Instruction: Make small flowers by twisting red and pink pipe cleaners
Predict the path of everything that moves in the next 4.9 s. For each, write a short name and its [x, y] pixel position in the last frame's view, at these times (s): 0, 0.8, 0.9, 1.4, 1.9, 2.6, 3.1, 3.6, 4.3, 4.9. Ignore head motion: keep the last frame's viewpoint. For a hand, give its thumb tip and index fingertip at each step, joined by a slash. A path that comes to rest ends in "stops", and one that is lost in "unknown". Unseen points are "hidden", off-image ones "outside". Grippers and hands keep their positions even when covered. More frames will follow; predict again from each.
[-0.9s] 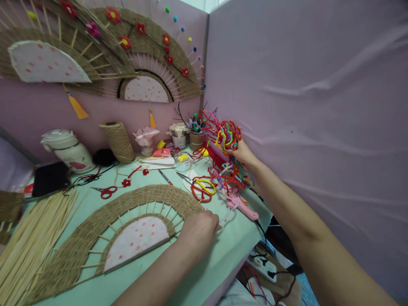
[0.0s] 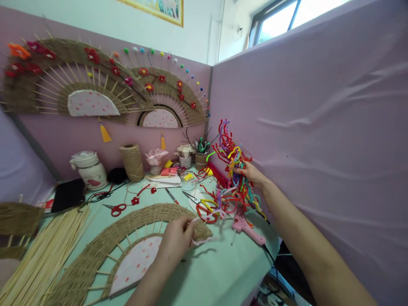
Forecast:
tangle of multicolored pipe cleaners: [233, 172] [212, 186] [212, 187] [208, 192] [209, 195] [206, 212] [206, 203] [206, 196] [200, 207] [197, 199]
pale pink pipe cleaner: [203, 240] [220, 278] stops
bent red pipe cleaner: hidden hidden hidden hidden hidden [187, 200] [155, 210] [137, 194] [173, 188] [164, 181]
left hand: [196, 220]/[197, 229] [186, 178]/[186, 175] [187, 186]/[186, 180] [175, 183]/[175, 177] [167, 171]/[167, 171] [178, 201]/[181, 206] [135, 214]/[139, 215] [122, 215]/[125, 215] [171, 198]/[176, 198] [169, 184]/[172, 187]
right hand: [232, 169]/[232, 163] [220, 187]/[217, 167] [219, 186]/[218, 165] [220, 190]/[215, 170] [219, 195]/[214, 174] [218, 204]/[206, 186] [216, 193]/[209, 173] [216, 191]/[214, 168] [216, 196]/[199, 184] [212, 193]/[203, 173]

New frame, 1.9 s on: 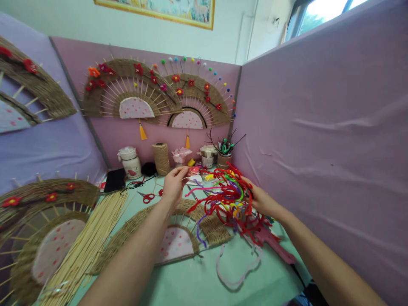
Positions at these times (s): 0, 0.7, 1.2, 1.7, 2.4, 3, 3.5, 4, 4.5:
tangle of multicolored pipe cleaners: [231, 197] [228, 212] [228, 204] [229, 196] [222, 206] [217, 198] [233, 186] [241, 187] [242, 188]
bent red pipe cleaner: hidden [208, 198] [179, 202] [164, 186] [195, 185] [188, 177] [190, 175] [198, 182] [228, 183]
left hand: [191, 168]/[191, 169] [200, 198]/[202, 203] [162, 203]/[165, 205] [153, 202]/[154, 203] [193, 194]/[197, 194] [193, 181]/[195, 184] [193, 189]/[194, 187] [208, 215]/[208, 210] [233, 213]/[230, 193]
right hand: [241, 198]/[236, 176] [240, 208]/[227, 187] [237, 196]/[232, 174] [238, 194]/[237, 171] [238, 199]/[220, 185] [234, 196]/[225, 174] [244, 187]/[247, 165] [251, 182]/[258, 165] [249, 186]/[255, 168]

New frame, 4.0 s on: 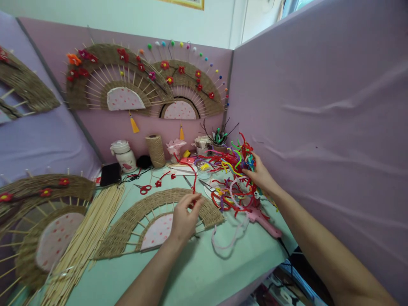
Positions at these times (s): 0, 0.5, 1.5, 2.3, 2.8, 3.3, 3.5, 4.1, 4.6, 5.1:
tangle of multicolored pipe cleaners: [235, 174] [236, 175] [231, 193] [226, 188] [231, 185] [232, 181] [232, 180] [233, 175] stops
bundle of straight red and magenta pipe cleaners: [233, 166] [233, 166] [233, 166] [240, 159] [244, 155] [280, 100] [260, 134] [231, 165] [235, 165] [235, 167]
bent red pipe cleaner: [192, 170] [221, 171] hidden hidden hidden hidden hidden hidden hidden hidden
left hand: [202, 200]/[202, 196] [227, 198]/[224, 180] [225, 177]/[223, 178] [222, 180]/[221, 179] [225, 168]/[224, 170] unknown
right hand: [243, 169]/[250, 152] [242, 172]/[247, 156] [229, 183]/[222, 177] unknown

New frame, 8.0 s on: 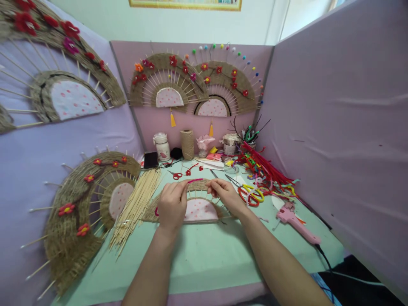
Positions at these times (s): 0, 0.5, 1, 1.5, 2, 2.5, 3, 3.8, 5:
magenta pipe cleaner: [188, 182] [191, 186] [186, 193] [166, 193] [174, 185] [188, 181] [166, 206] [170, 222] [176, 229]
left hand: [187, 187]/[189, 182] [189, 191]/[193, 184] [195, 193]/[200, 189] [149, 190]/[155, 192] [163, 179]/[151, 177] [196, 196]/[199, 184] [196, 193]/[197, 194] [198, 191]/[201, 191] [204, 196]/[207, 191]
right hand: [212, 182]/[207, 187] [210, 186]/[209, 181] [215, 181]/[215, 184] [205, 193]/[203, 183] [210, 188]/[206, 191] [218, 183]/[213, 180] [206, 192]/[205, 188] [205, 193]/[200, 190] [207, 191]/[206, 192]

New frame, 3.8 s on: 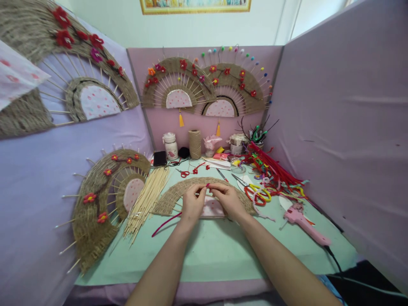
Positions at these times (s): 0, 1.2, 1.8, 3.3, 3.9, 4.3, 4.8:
magenta pipe cleaner: [178, 215] [184, 221] [184, 222] [201, 219] [213, 191] [204, 218] [202, 218]
left hand: [205, 188]/[208, 188] [211, 193]/[213, 188] [212, 195]/[216, 195] [215, 195]/[213, 199] stops
right hand: [212, 190]/[207, 186] [214, 188]/[213, 189] [214, 190]/[214, 191] [213, 193]/[213, 194] stops

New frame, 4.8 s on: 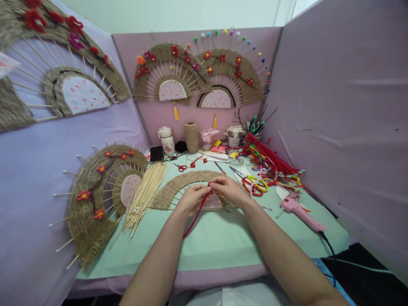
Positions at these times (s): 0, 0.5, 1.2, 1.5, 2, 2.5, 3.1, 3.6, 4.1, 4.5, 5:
magenta pipe cleaner: [199, 211] [199, 210] [197, 205] [199, 206] [209, 215] [228, 210] [226, 212] [226, 212] [228, 210] [206, 210] [207, 184]
left hand: [212, 187]/[212, 190] [211, 187]/[212, 189] [208, 185]/[207, 182] [207, 183]/[207, 184] [201, 178]/[200, 179] [204, 178]/[204, 176] [201, 180]/[203, 182] [209, 185]/[211, 188] stops
right hand: [211, 184]/[211, 188] [210, 183]/[209, 186] [210, 183]/[213, 189] [208, 184]/[211, 189] [203, 188]/[205, 191] [207, 184]/[209, 187] [205, 184]/[206, 188] [211, 180]/[213, 183] [212, 182]/[214, 183] [210, 184]/[212, 183] [209, 180]/[211, 183]

